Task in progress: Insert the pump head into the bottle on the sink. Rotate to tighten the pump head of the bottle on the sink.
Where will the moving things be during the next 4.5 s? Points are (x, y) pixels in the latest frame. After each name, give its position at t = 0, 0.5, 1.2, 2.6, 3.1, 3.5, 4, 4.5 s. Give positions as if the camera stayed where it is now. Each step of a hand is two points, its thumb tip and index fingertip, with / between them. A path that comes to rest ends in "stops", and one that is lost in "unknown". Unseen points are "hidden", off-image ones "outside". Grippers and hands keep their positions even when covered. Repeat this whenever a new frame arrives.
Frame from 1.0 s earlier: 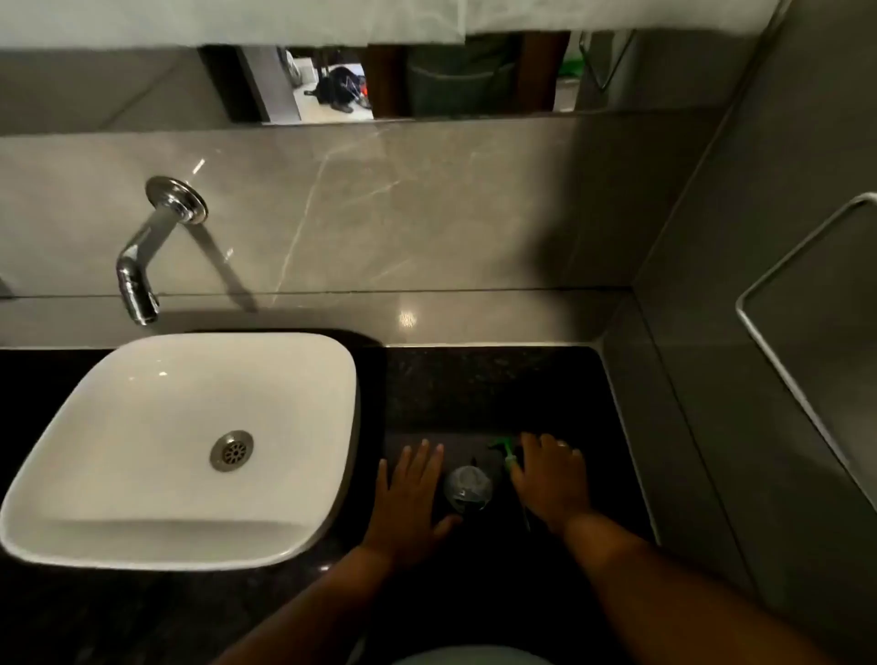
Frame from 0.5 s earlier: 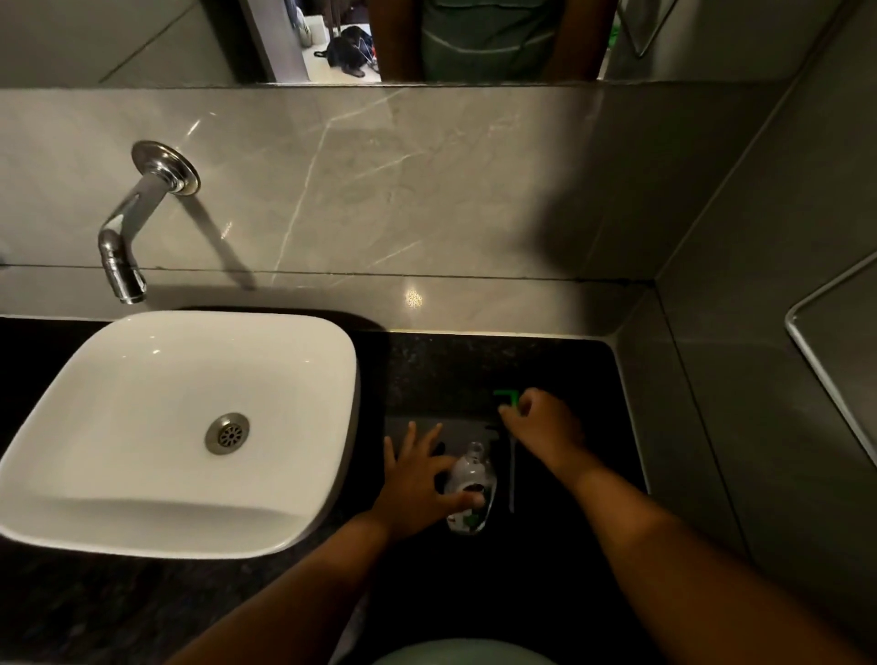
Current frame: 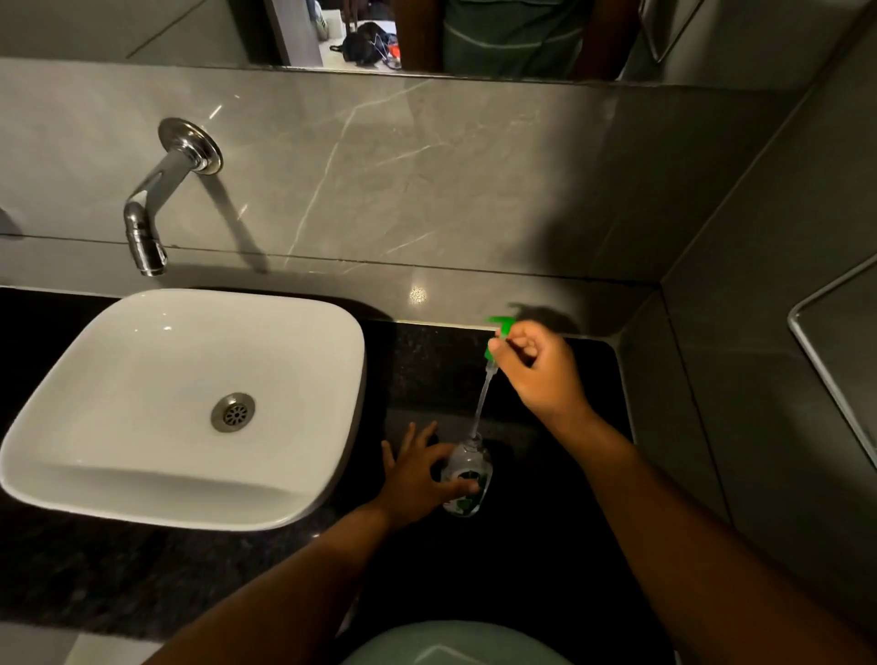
green pump head with dip tube: (497, 341) (473, 434) (475, 435) (480, 447) (474, 440) (473, 440) (474, 435) (473, 426)
right hand: (490, 342)/(498, 343) (463, 443)/(481, 440) (462, 459)/(498, 401) (458, 466)/(488, 410) (460, 461)/(502, 408) (471, 463)/(465, 432) (464, 456)/(461, 426) (453, 440)/(459, 430)

